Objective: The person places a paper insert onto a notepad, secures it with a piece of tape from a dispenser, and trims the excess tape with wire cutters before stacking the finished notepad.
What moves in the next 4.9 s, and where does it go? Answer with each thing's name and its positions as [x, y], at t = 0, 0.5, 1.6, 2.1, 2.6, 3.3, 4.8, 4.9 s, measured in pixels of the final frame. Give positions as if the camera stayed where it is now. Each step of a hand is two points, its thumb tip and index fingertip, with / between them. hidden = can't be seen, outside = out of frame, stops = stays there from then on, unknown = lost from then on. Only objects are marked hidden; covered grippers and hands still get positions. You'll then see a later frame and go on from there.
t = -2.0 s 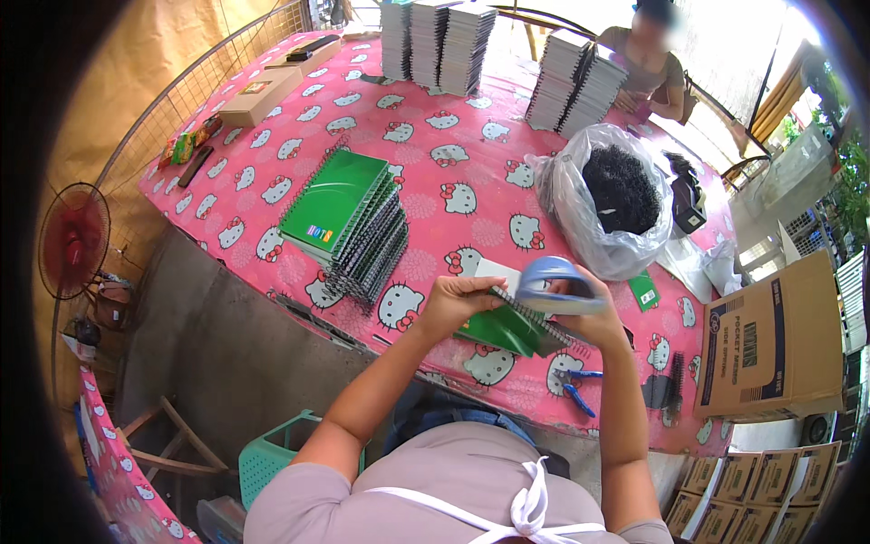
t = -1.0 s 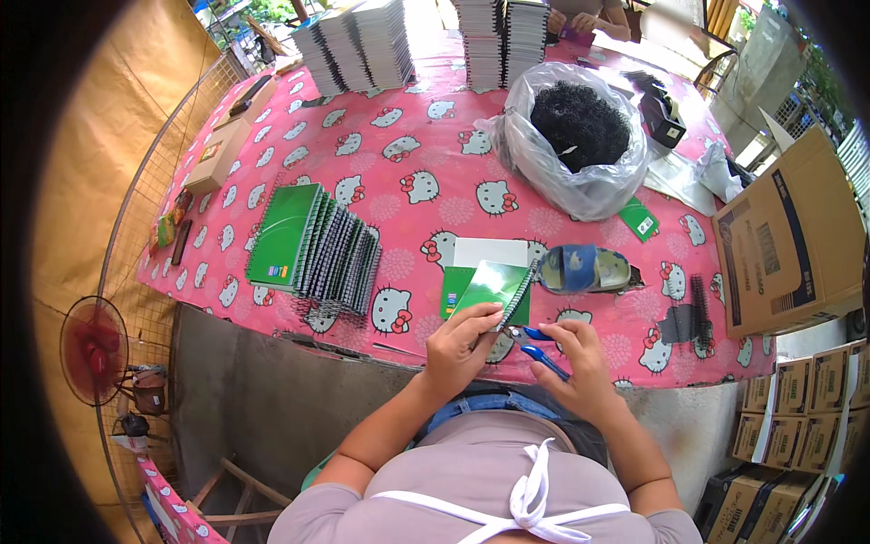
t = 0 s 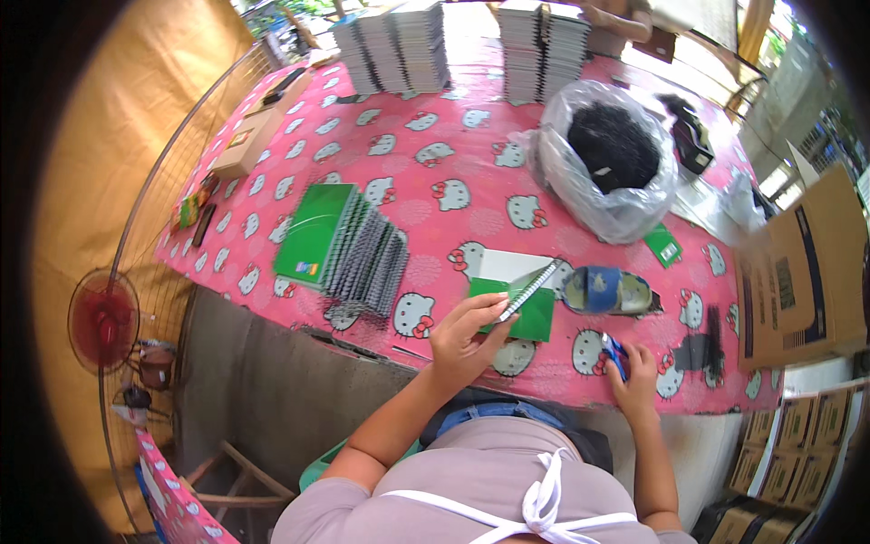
blue slide sandal: [606, 291] [606, 291] [606, 291] [606, 291] [606, 291] [615, 266] [601, 282] [601, 282]
green notepad: [525, 290] [316, 213] [317, 231] stops
green notepad: [527, 316] [527, 316] [514, 308] [528, 321] [521, 315] [534, 312] [514, 287] [514, 301]
black spiral coil: hidden hidden [686, 345] [578, 321] [564, 322] [552, 316] [545, 297] [545, 309]
left hand: [509, 317]/[507, 305] [235, 304]/[242, 262] [524, 288]/[524, 274] [532, 321]/[530, 304] [533, 322]/[531, 309] [541, 319]/[533, 304] [512, 335]/[526, 319] [508, 349]/[530, 331]
right hand: [609, 367]/[621, 346] [350, 177]/[356, 141] [693, 342]/[697, 326] [582, 328]/[583, 314] [566, 328]/[569, 317] [615, 295]/[623, 277] [603, 377]/[616, 338] [602, 371]/[614, 343]

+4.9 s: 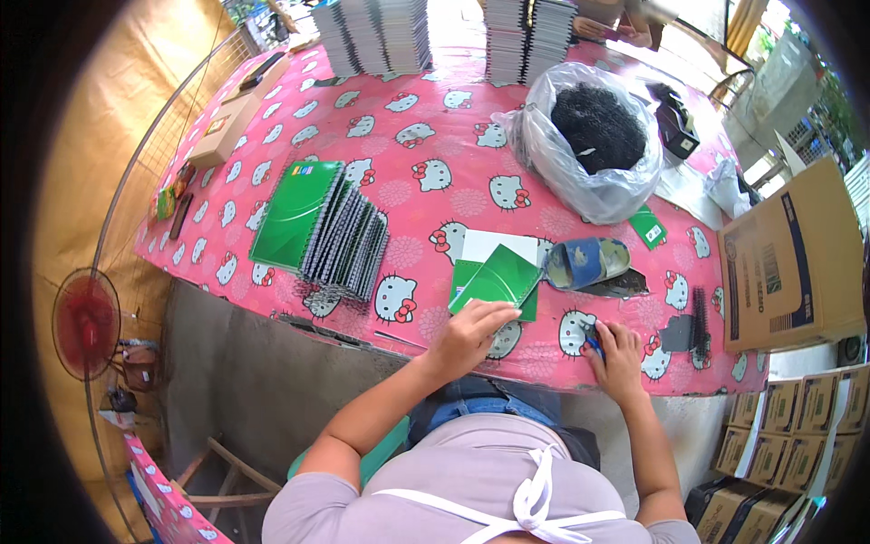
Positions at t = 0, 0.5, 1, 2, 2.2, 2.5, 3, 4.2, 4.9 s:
blue-handled wire cutters: [594, 341] [541, 342] [518, 343] [589, 332] stops
green notepad: [498, 282] [505, 284] [507, 285] [294, 211] stops
green notepad: [465, 276] [465, 276] [465, 276] [465, 276] [465, 276] [465, 276] [518, 282] stops
black spiral coil: hidden hidden hidden [702, 298] [702, 299] [599, 287] [567, 286] [554, 286] [532, 287]
left hand: [493, 330]/[516, 311] [510, 321]/[500, 312] [498, 305]/[484, 299] [257, 225]/[255, 210] [251, 230]/[248, 213] [514, 270]/[512, 240] [519, 270]/[521, 264] [518, 289]/[520, 279] [516, 293]/[516, 279]
right hand: [589, 351]/[601, 323] [532, 360]/[545, 326] [534, 344]/[523, 336] [700, 304]/[707, 302] [703, 303]/[709, 297] [606, 286]/[608, 274] [570, 294]/[575, 282] [558, 297]/[558, 282] [537, 288]/[548, 281]

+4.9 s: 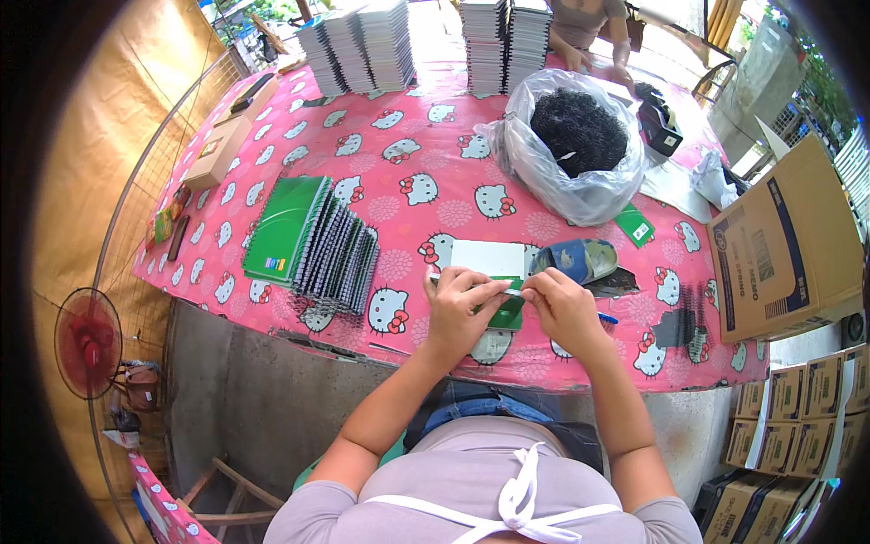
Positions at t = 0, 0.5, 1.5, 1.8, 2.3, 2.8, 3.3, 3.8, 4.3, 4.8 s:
blue slide sandal: [575, 261] [578, 262] [517, 252] [522, 251] [583, 273] stops
blue-handled wire cutters: [605, 318] [605, 318] [605, 318] [605, 318] [572, 324] [530, 344] [556, 334] hidden hidden hidden
green notepad: [495, 291] [499, 298] [485, 291] [489, 292] [480, 289] [491, 293] [471, 285] [309, 167] [286, 218] [287, 226]
black spiral coil: [519, 292] [515, 300] [496, 288] [497, 284] [505, 296] [508, 289] [486, 273] hidden hidden hidden
left hand: [504, 299]/[504, 286] [505, 306]/[501, 288] [463, 277]/[462, 264] [450, 286]/[452, 269] [488, 320]/[491, 307] [493, 320]/[489, 308] [468, 299]/[457, 285] [222, 293]/[203, 271] [231, 254]/[256, 235] [228, 254]/[244, 251]
right hand: [524, 293]/[535, 286] [594, 282]/[603, 249] [540, 271]/[536, 248] [556, 261]/[558, 242] [573, 346]/[584, 317] [532, 360]/[537, 325] [553, 348]/[558, 325] [325, 173]/[344, 118] [301, 181]/[315, 159] [312, 170]/[328, 164]

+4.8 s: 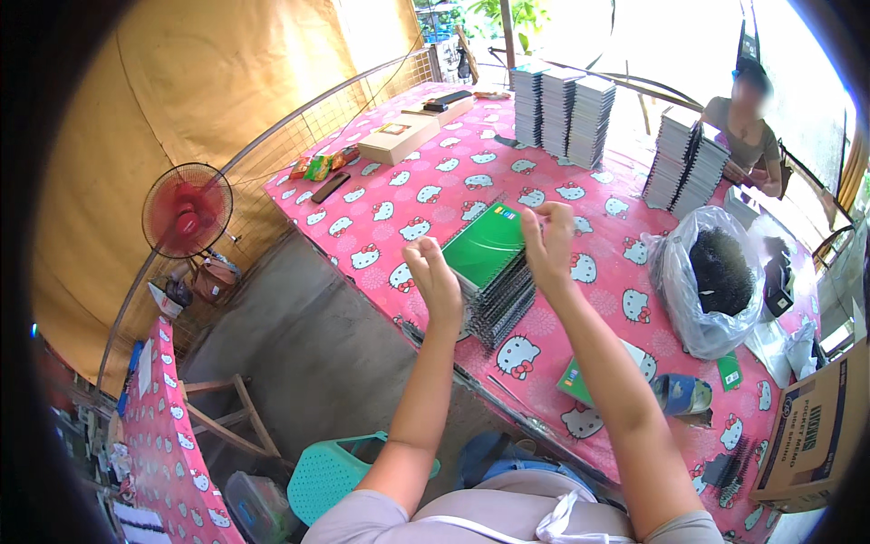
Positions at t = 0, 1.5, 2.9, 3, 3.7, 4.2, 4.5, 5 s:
black spiral coil: hidden hidden hidden hidden hidden [735, 452] [737, 449] [656, 384]
left hand: [421, 238]/[430, 243] [424, 488]/[423, 496] [404, 514]/[403, 521] [403, 516]/[402, 523] [406, 533]/[405, 538] [423, 522]/[421, 526] [473, 445]/[473, 443] [612, 372]/[609, 365]
right hand: [528, 213]/[539, 215] [731, 399]/[724, 406] [751, 453]/[751, 455] [750, 453]/[750, 456] [752, 445]/[753, 447] [724, 458]/[732, 460] [734, 448]/[743, 443] [655, 390]/[658, 384]

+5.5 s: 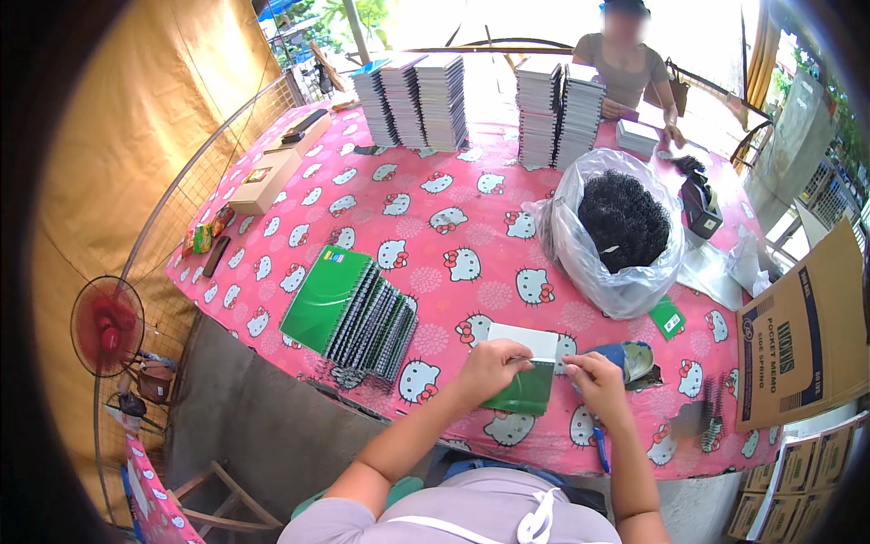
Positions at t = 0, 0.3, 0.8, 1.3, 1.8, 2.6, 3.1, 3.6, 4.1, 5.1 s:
blue slide sandal: [620, 360] [620, 360] [620, 360] [620, 360] [620, 360] [624, 340] [613, 371] [565, 368] [535, 358] [612, 357]
blue-handled wire cutters: [600, 439] [600, 439] [600, 439] [600, 439] [600, 439] [600, 439] [600, 439] [600, 439] [600, 439] [559, 451]
black spiral coil: [563, 363] [560, 381] [555, 391] [549, 392] [545, 394] [548, 399] [536, 397] [516, 378] [526, 393] [545, 388]
left hand: [528, 365]/[529, 355] [536, 385]/[536, 375] [540, 391]/[538, 384] [537, 393]/[535, 382] [532, 398]/[535, 387] [534, 400]/[529, 384] [525, 396]/[520, 380] [497, 376]/[498, 359] [482, 373]/[488, 363] [530, 411]/[525, 397]
right hand: [568, 371]/[569, 361] [562, 382]/[562, 371] [560, 392]/[562, 383] [554, 397]/[566, 384] [549, 397]/[565, 382] [627, 364]/[641, 344] [586, 380]/[591, 364] [565, 379]/[567, 359] [559, 369]/[558, 345] [548, 448]/[560, 425]

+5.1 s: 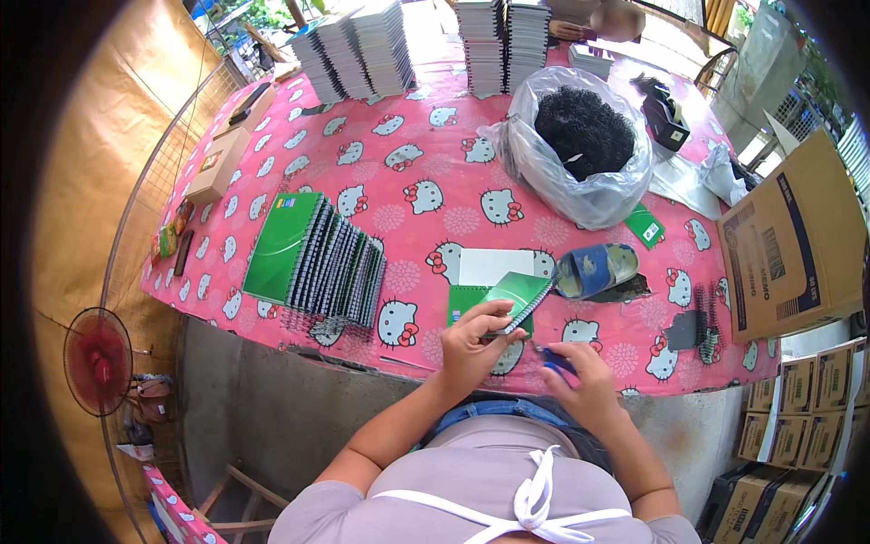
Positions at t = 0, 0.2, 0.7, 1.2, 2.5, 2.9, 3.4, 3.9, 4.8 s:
blue slide sandal: [595, 269] [595, 269] [595, 269] [595, 269] [595, 269] [595, 269] [595, 269] [597, 271] [553, 274]
blue-handled wire cutters: [553, 359] [541, 348] [587, 318] [615, 323] stops
green notepad: [514, 301] [520, 299] [377, 258] [276, 245] stops
green notepad: [466, 302] [466, 302] [466, 302] [466, 302] [513, 303] [510, 303] [508, 303] [512, 308] [512, 300]
black spiral coil: [530, 306] [534, 305] [343, 223] hidden hidden hidden hidden hidden hidden
black spiral coil: hidden hidden hidden hidden [562, 302] [546, 303] [533, 305] [535, 312] [527, 304]
left hand: [518, 333]/[510, 319] [515, 331]/[516, 319] [303, 289]/[288, 309] [232, 267]/[221, 268] [521, 305]/[514, 292] [522, 309]/[515, 298] [515, 311]/[514, 297] [517, 316]/[515, 300] [515, 304]/[510, 277]
right hand: [544, 372]/[552, 345] [533, 363]/[545, 336] [589, 323]/[598, 304] [668, 299]/[685, 293] [560, 307]/[562, 292] [542, 311]/[547, 300] [524, 311]/[540, 296] [615, 284]/[625, 258] [567, 285]/[566, 263]

